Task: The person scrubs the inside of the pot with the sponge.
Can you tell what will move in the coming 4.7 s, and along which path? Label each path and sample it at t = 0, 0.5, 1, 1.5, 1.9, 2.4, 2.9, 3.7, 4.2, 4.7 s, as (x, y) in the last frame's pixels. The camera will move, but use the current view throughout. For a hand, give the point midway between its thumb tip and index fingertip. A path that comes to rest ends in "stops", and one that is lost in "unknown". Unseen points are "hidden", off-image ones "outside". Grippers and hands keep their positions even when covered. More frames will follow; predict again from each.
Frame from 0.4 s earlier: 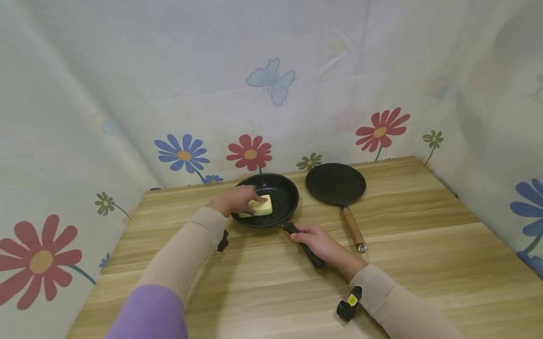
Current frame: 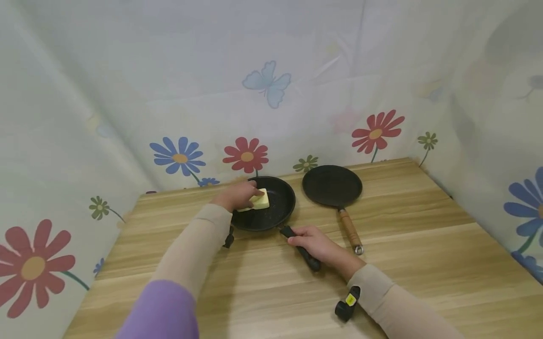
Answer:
black frying pan: (266, 205) (266, 206) (267, 205) (264, 203) (262, 199) (262, 199) (265, 202) (267, 204) (275, 190) (321, 175)
yellow sponge: (260, 200) (261, 197) (258, 206) (259, 211) (271, 213) (270, 215) (258, 213) (263, 190) (243, 173) (234, 184)
left hand: (254, 201) (253, 200) (251, 208) (254, 213) (264, 216) (263, 218) (252, 215) (256, 194) (239, 174) (231, 182)
right hand: (281, 235) (280, 234) (279, 235) (278, 234) (276, 236) (279, 235) (281, 235) (280, 236) (292, 227) (333, 211)

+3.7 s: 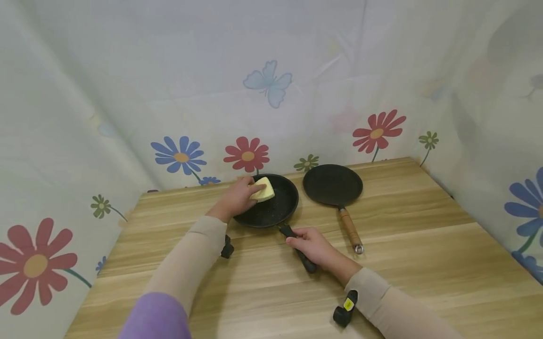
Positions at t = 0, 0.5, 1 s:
black frying pan: (268, 203) (276, 189) (321, 175)
yellow sponge: (264, 189) (244, 173) (235, 183)
left hand: (257, 193) (240, 174) (232, 181)
right hand: (281, 235) (292, 226) (334, 211)

